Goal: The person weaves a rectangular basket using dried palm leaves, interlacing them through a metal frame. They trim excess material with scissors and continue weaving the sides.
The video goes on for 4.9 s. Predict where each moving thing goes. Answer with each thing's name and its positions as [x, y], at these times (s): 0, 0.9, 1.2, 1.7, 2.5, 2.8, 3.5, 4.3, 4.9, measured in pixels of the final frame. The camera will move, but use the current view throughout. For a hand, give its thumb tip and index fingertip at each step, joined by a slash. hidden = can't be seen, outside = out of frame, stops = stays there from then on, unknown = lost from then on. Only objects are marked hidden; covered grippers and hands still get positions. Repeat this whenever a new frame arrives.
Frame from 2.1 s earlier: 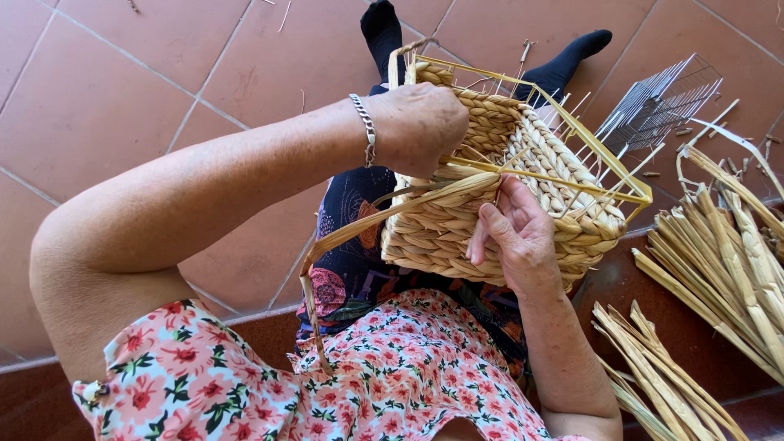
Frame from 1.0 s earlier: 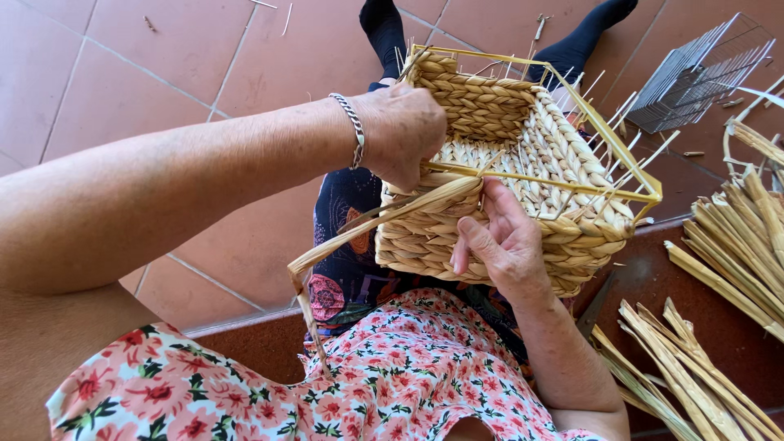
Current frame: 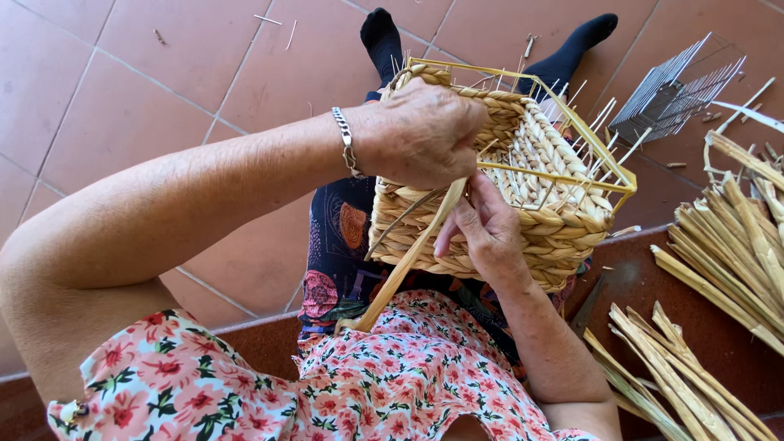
rectangular woven basket: [500, 181] [475, 196] [498, 191] [479, 201] [495, 180] [489, 196] [466, 191] [462, 189] [440, 194]
bent dried palm leaf strip: [398, 274] [433, 267] [423, 307] [422, 288] [453, 251] [423, 279] [443, 295] [378, 279] [256, 218]
brownish dried palm leaf strip: [410, 76] [380, 102] [395, 168] [374, 232] [482, 255] [264, 210] [366, 182] [351, 275] [246, 207]
left hand: [456, 153]/[443, 150] [423, 194]/[423, 182] [435, 264]/[428, 249] [360, 263]/[347, 245] [417, 331]/[436, 280] [266, 236]/[232, 227] [415, 190]/[414, 177] [412, 234]/[416, 208] [366, 182]/[365, 166]
right hand: [457, 202]/[453, 168] [451, 198]/[448, 180] [465, 189]/[467, 165] [442, 202]/[448, 169] [443, 185]/[455, 157] [434, 200]/[446, 167] [439, 177]/[446, 169] [435, 177]/[429, 162] [416, 211]/[414, 179]

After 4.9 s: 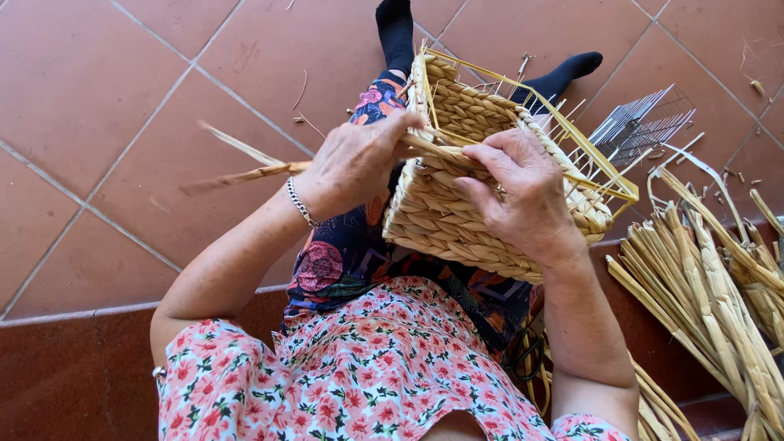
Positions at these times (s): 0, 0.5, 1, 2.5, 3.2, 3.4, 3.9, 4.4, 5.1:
rectangular woven basket: [500, 169] [492, 160] [487, 148] [478, 153] stops
bent dried palm leaf strip: [288, 169] [354, 188] hidden [378, 197] [369, 185] [369, 185] [373, 194] [367, 189] [377, 109]
brownish dried palm leaf strip: [263, 159] [309, 123] [483, 94] [477, 141] [359, 92] [365, 90] [395, 114] [360, 112] [382, 118]
left hand: [407, 152]/[406, 136] [288, 93]/[279, 85] [447, 177]/[465, 138] [434, 135]/[443, 140] [277, 31]/[278, 33] [275, 29]/[266, 13] [410, 124]/[400, 118] [400, 109]/[393, 89] [424, 129]/[424, 120]
right hand: [461, 185]/[470, 153] [454, 165]/[450, 146] [456, 172]/[447, 157] [424, 179]/[446, 145] [499, 157]/[503, 141] [551, 144]/[552, 120] [462, 139]/[475, 129] [456, 145]/[464, 127] [434, 128]/[456, 131]

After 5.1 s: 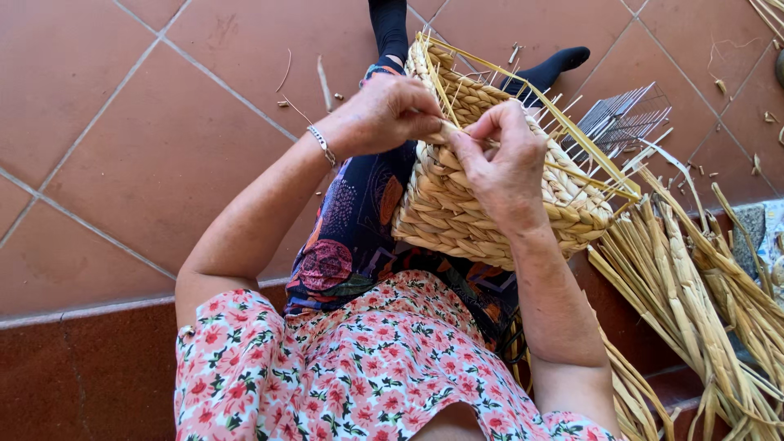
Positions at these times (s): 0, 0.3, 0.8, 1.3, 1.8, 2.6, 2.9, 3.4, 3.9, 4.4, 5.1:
rectangular woven basket: [502, 157] [505, 166] [463, 107] [440, 134] [469, 126] [479, 127] [474, 127] [494, 136] [460, 135] [503, 137] [471, 130]
bent dried palm leaf strip: [399, 110] [408, 67] [514, 144] [507, 168] [527, 170] [549, 176] [542, 177] [559, 184] [559, 184] [559, 184] [523, 176]
brownish dried palm leaf strip: [392, 113] [420, 109] [444, 117] [463, 174] [500, 149] [518, 80] [524, 134] [488, 127] [484, 125] [523, 135] [498, 126]
golden dried palm leaf strip: hidden hidden hidden hidden hidden hidden hidden hidden [647, 377] [594, 257] [513, 167]
left hand: [439, 128]/[438, 117] [365, 82]/[359, 61] [323, 28]/[320, 30] [338, 110]/[312, 82] [527, 139]/[533, 128] [524, 146]/[553, 115] [500, 146]/[508, 138] [452, 121]/[442, 122] [438, 117]/[425, 116] [510, 186]/[525, 169] outside
right hand: [452, 129]/[477, 132] [489, 106]/[515, 119] [671, 90]/[711, 100] [569, 128]/[572, 117] [568, 141]/[578, 134] [569, 142]/[573, 136] [565, 135]/[569, 139] [585, 148]/[604, 139] [600, 327]/[601, 320] [587, 247]/[583, 242] [567, 136]/[576, 129]

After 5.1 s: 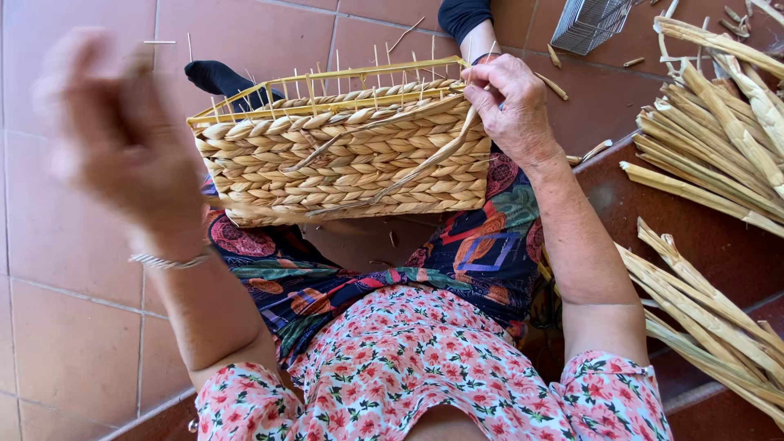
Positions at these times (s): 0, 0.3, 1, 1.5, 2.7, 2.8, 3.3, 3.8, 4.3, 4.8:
bent dried palm leaf strip: [423, 165] [446, 144] [440, 163] hidden hidden hidden hidden hidden hidden hidden
brownish dried palm leaf strip: [374, 124] [365, 118] [345, 104] [331, 94] [319, 144] [311, 144] [302, 138] hidden hidden hidden
golden dried palm leaf strip: [405, 162] [321, 142] [328, 137] [322, 163] [404, 158] [407, 156] [303, 164] [328, 121] [335, 157] [347, 163]
left hand: [135, 71]/[110, 59] [448, 102]/[443, 94] [445, 148]/[463, 115] [427, 106]/[423, 108] [378, 128]/[381, 108] [390, 136]/[387, 115] [376, 119]/[380, 100] [415, 92]/[416, 77] [418, 135]/[422, 113] [385, 95]/[389, 92]
right hand: [467, 86]/[469, 74] [474, 99]/[483, 96] [465, 74]/[467, 45] [458, 89]/[454, 80] [439, 87]/[448, 85] [440, 82]/[444, 75] [432, 112]/[423, 95] [440, 93]/[437, 82] [421, 93]/[419, 86] [417, 97]/[418, 92]

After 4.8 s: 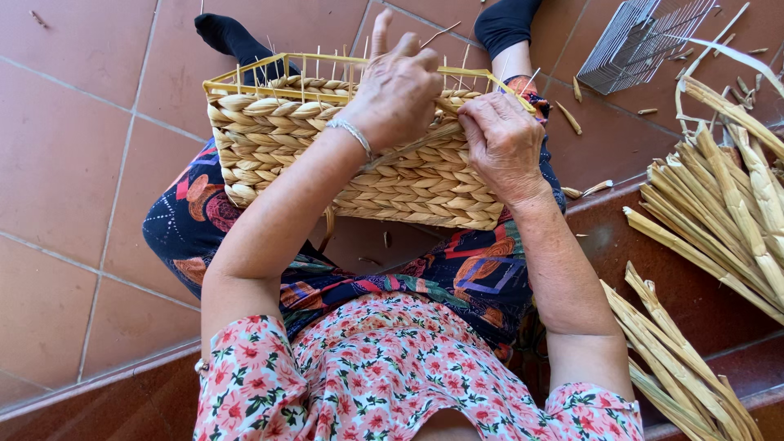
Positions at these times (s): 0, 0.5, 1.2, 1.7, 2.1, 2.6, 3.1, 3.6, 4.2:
rectangular woven basket: [363, 145] [361, 144] [362, 146] [363, 145] [365, 145] [367, 148] [362, 145] [371, 143] [379, 140]
brownish dried palm leaf strip: hidden hidden hidden [360, 125] [355, 117] [349, 107] [341, 116] [332, 124] [418, 118]
golden dried palm leaf strip: [368, 162] [370, 149] [335, 162] [329, 108] [332, 132] [340, 134] [340, 153] [365, 165] [365, 165]
left hand: [423, 100]/[426, 97] [386, 150]/[385, 133] [393, 159]/[403, 138] [421, 175]/[441, 148] [437, 111]/[441, 73] [438, 154]/[446, 142] [378, 143]/[372, 138] [215, 116]/[229, 109] [360, 155]/[368, 151]
right hand: [461, 112]/[464, 107] [465, 101]/[469, 104] [453, 107]/[444, 100] [454, 114]/[451, 102] [466, 106]/[464, 98] [446, 106]/[444, 98] [441, 97]/[446, 97] [624, 124]/[628, 121] [673, 279]/[677, 274]

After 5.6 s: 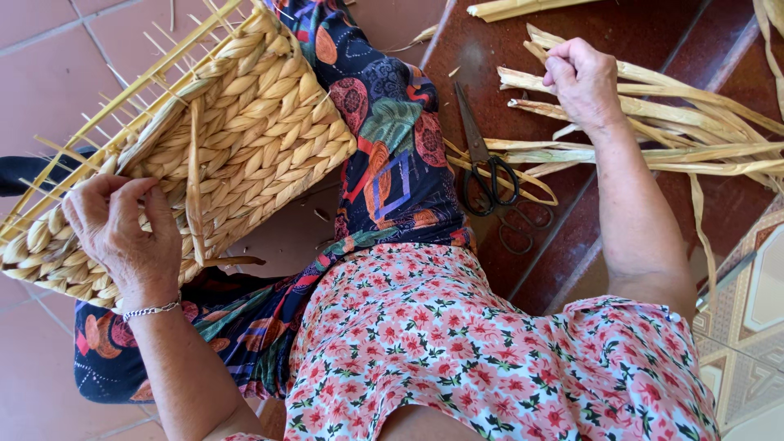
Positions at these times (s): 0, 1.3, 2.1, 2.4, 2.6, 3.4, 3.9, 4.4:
rectangular woven basket: [190, 153] [185, 174] [179, 168] [174, 168] [177, 169] [173, 171] [175, 170] [186, 169]
brownish dried palm leaf strip: [147, 137] outside [43, 209] [30, 194] [22, 201] hidden hidden hidden
golden dried palm leaf strip: [195, 190] [195, 190] [206, 151] [210, 134] [216, 165] [150, 175] [95, 183] [166, 198]
long pale dried palm leaf strip: [637, 80] outside [34, 255] [22, 261] [22, 265] [56, 294] [38, 328] [49, 327]
left hand: [146, 204]/[148, 200] outside [172, 107]/[157, 108] [194, 178]/[159, 160] [190, 202]/[170, 186] [173, 114]/[167, 111] [149, 161]/[94, 135] [143, 209]/[140, 216]
right hand: [540, 44]/[536, 49] [179, 93]/[155, 72] [179, 104]/[176, 102] [152, 82]/[117, 49] [136, 90]/[112, 89] [132, 101]/[115, 99] [143, 118]/[130, 117] [130, 110]/[144, 107]

